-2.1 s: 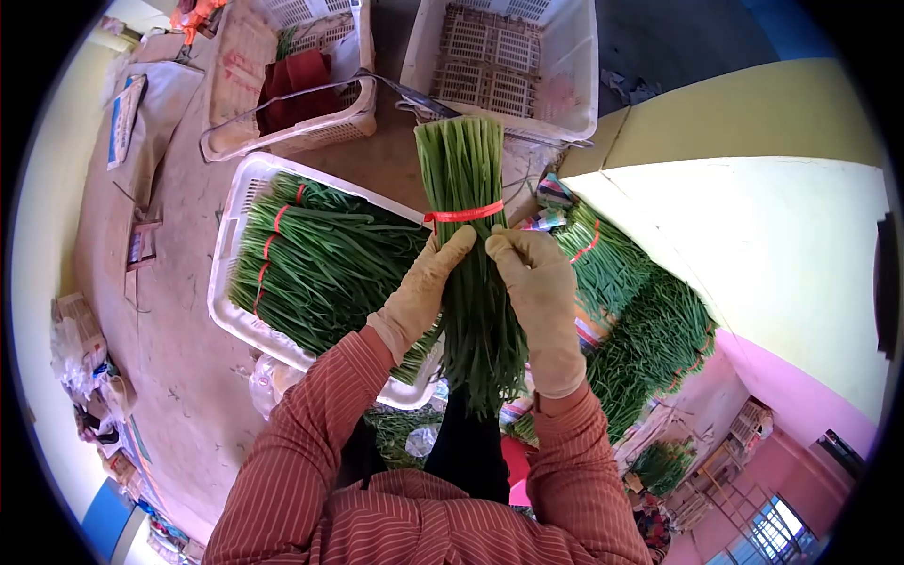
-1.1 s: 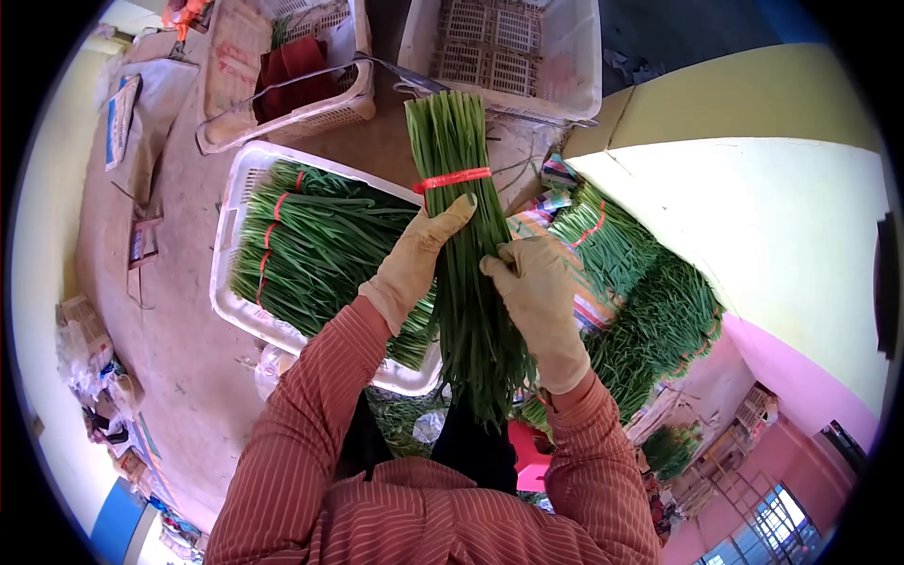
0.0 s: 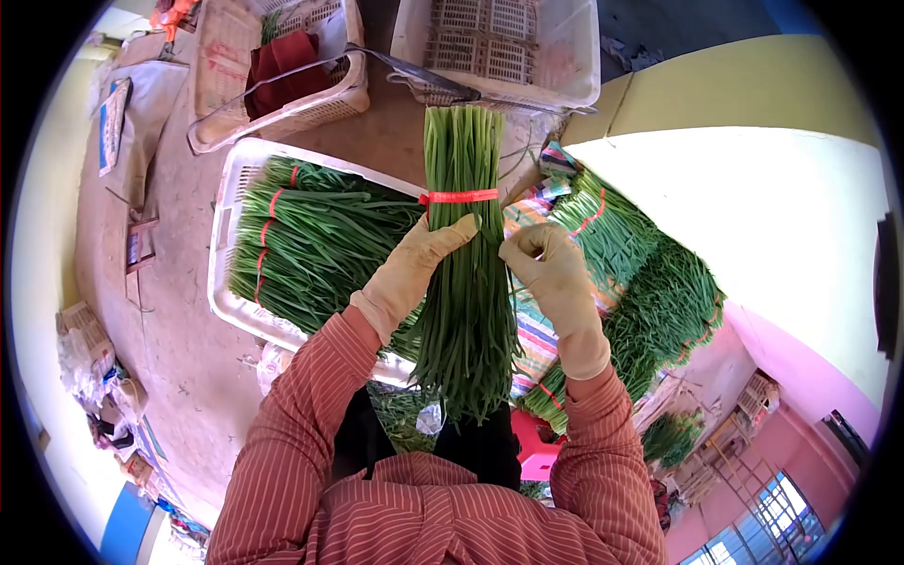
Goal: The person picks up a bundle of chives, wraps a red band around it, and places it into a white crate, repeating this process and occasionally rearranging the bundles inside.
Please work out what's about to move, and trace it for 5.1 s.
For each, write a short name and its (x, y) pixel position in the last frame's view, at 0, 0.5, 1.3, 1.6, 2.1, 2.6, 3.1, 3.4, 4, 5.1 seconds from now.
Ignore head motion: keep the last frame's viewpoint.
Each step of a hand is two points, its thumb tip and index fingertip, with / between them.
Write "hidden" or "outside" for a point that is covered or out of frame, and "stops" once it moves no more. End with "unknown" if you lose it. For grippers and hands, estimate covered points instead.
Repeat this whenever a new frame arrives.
chive bundle with red band: (466, 261) (462, 266) (405, 305) (387, 371) (210, 427) (138, 499) (128, 524) (126, 528) hidden hidden
left hand: (470, 221)/(484, 213) (463, 231)/(473, 215) (387, 238)/(429, 198) (304, 249)/(370, 187) unknown
right hand: (503, 249)/(509, 252) (489, 282)/(498, 275) (451, 271)/(454, 257) (519, 442)/(503, 426) (759, 282)/(707, 288) unknown

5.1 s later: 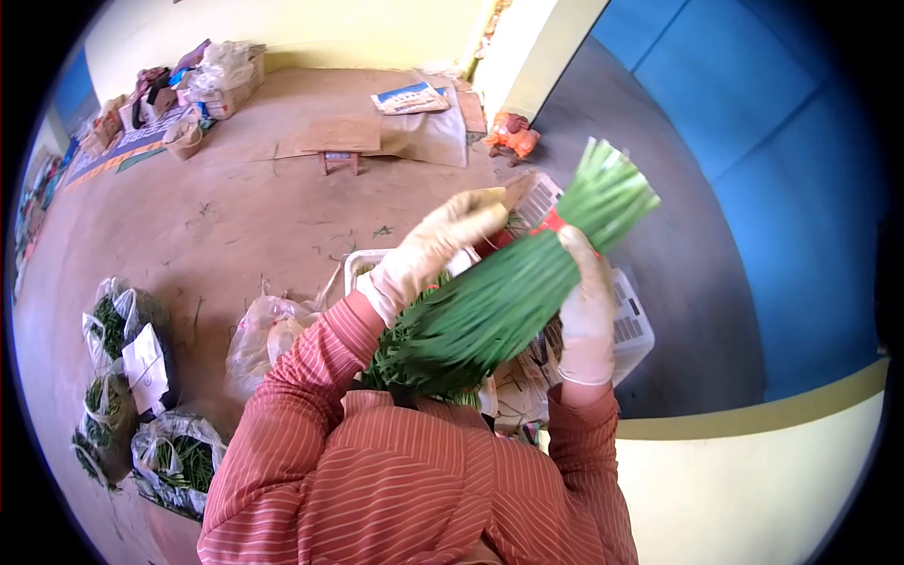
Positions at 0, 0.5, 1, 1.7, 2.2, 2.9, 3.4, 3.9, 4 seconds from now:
chive bundle with red band: (523, 275) (519, 257) (517, 241) (511, 270) (513, 237) (604, 194) (581, 213) (413, 256) (362, 329)
left hand: (491, 217)/(507, 196) (526, 282)/(513, 222) (554, 297)/(551, 295) (536, 231)/(531, 220) (549, 329)/(549, 321) (566, 316)/(571, 299) (582, 328)/(582, 323) (548, 202)/(565, 219) (547, 233)/(560, 267)
right hand: (568, 236)/(565, 214) (539, 211)/(533, 201) (527, 191)/(533, 184) (517, 178)/(523, 171) (547, 190)/(550, 181) (575, 168)/(631, 154) (589, 179)/(619, 169) (379, 322)/(412, 195) (355, 360)/(365, 232)

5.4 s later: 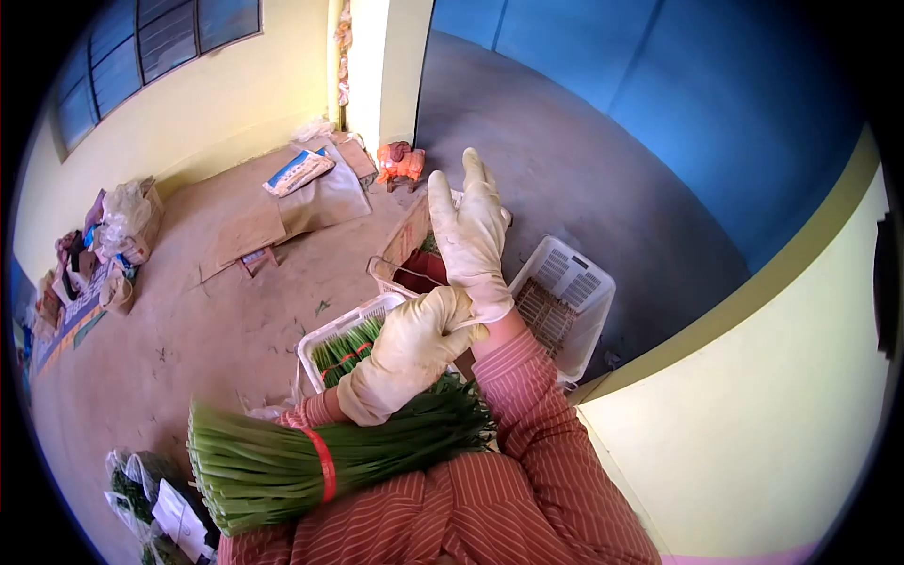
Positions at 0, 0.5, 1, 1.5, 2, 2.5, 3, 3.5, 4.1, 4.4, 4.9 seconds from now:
chive bundle with red band: (353, 452) (351, 452) (355, 455) (356, 457) (353, 454) (332, 447) (326, 462) (343, 463) (332, 467) (322, 455) (388, 277)
left hand: (480, 332)/(463, 317) (481, 366)/(475, 362) (483, 334)/(461, 310) (465, 322)/(462, 319) (490, 356)/(489, 358) (345, 236)/(424, 223) (345, 251)/(390, 228) (416, 283)/(383, 238) (442, 304)/(435, 260) (449, 312)/(465, 331) (307, 283)/(315, 244)
right hand: (438, 174)/(472, 154) (431, 204)/(477, 153) (439, 209)/(450, 170) (420, 239)/(418, 201) (399, 271)/(397, 223) (374, 377)/(397, 355) (354, 391)/(365, 383) (365, 411)/(355, 389) (339, 448)/(329, 428) (321, 486)/(276, 389) (371, 231)/(379, 192)

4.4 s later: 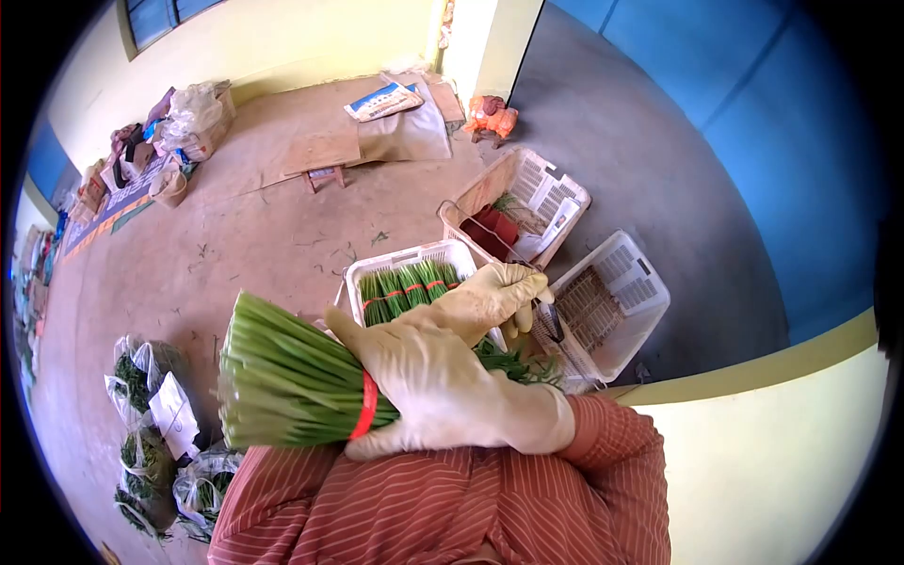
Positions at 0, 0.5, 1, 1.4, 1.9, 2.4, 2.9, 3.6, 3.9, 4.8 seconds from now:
chive bundle with red band: (370, 395) (506, 219) (436, 211) (433, 208) (438, 196) (435, 185) (442, 195) (464, 246) (474, 242) (460, 275)
left hand: (543, 276)/(548, 300) (404, 202)/(416, 166) (396, 157)/(410, 150) (383, 163)/(400, 159) (378, 141)/(391, 139) (375, 137)/(384, 133) (392, 146)/(400, 143) (421, 169)/(427, 156) (404, 153)/(432, 155) (409, 181)/(434, 172)
right hand: (357, 429)/(339, 311) (513, 164)/(513, 129) (481, 264)/(489, 199) (533, 216)/(526, 196) (625, 228)/(620, 211) (546, 258)/(563, 268) (624, 339)/(617, 335) (611, 436)/(611, 418) (657, 483)/(666, 477) (567, 417)/(551, 409)

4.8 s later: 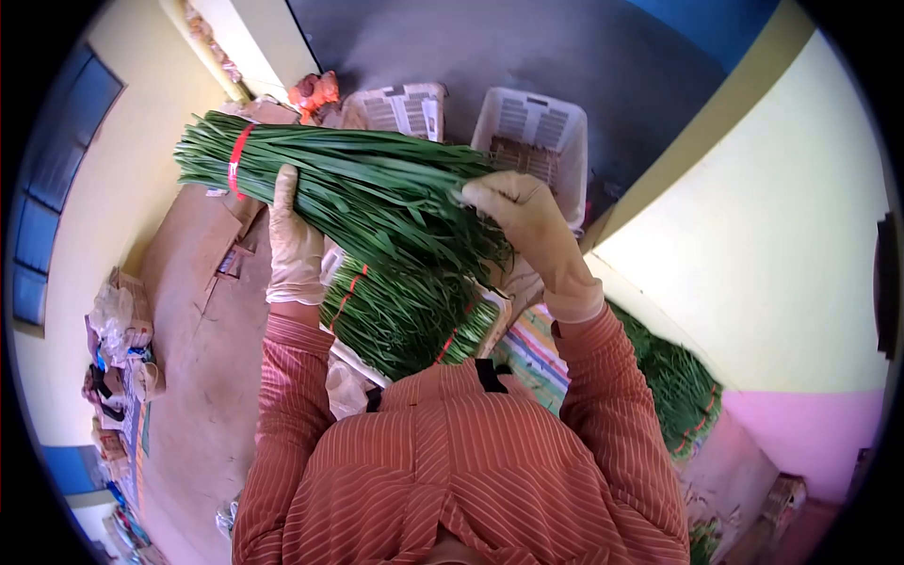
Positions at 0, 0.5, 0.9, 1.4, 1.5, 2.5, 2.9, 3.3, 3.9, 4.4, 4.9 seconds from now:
chive bundle with red band: (353, 184) (373, 194) (359, 200) (316, 234) (307, 238) (304, 234) (293, 235) (301, 196) (293, 192) (297, 184) (308, 195)
left hand: (290, 169)/(300, 155) (295, 176)/(313, 167) (273, 182)/(293, 172) (237, 222)/(259, 207) (228, 232)/(251, 211) (215, 243)/(237, 216) (226, 232)/(245, 210) (220, 224)/(241, 205) (212, 235)/(230, 213) (216, 231)/(236, 209) (218, 231)/(243, 208)
right hand: (470, 195)/(462, 202) (557, 321)/(562, 310) (490, 194)/(496, 161) (471, 158)/(457, 150) (480, 172)/(462, 162) (366, 282)/(371, 254) (385, 233)/(384, 232) (545, 314)/(551, 310) (381, 200)/(381, 180) (410, 218)/(405, 209) (427, 226)/(422, 245)

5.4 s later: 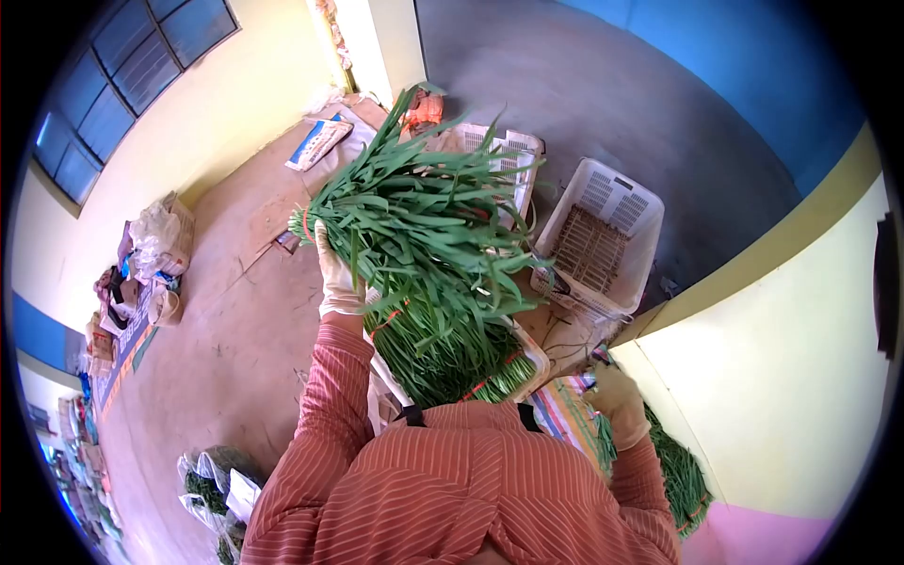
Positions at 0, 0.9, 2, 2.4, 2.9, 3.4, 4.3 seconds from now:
chive bundle with red band: (403, 219) (412, 266) (376, 217) (327, 243) (338, 274) (376, 235) (472, 294)
left hand: (318, 221)/(346, 203) (324, 239)/(346, 222) (300, 245)/(325, 223) (283, 270)/(302, 245) (283, 277)/(300, 258) (353, 270)/(336, 201) (475, 316)/(476, 307)
right hand: (581, 379)/(583, 363) (532, 358)/(528, 342) (575, 380)/(576, 371) (567, 357)/(567, 351) (488, 195)/(487, 159) (400, 271)/(405, 196) (471, 304)/(478, 272)

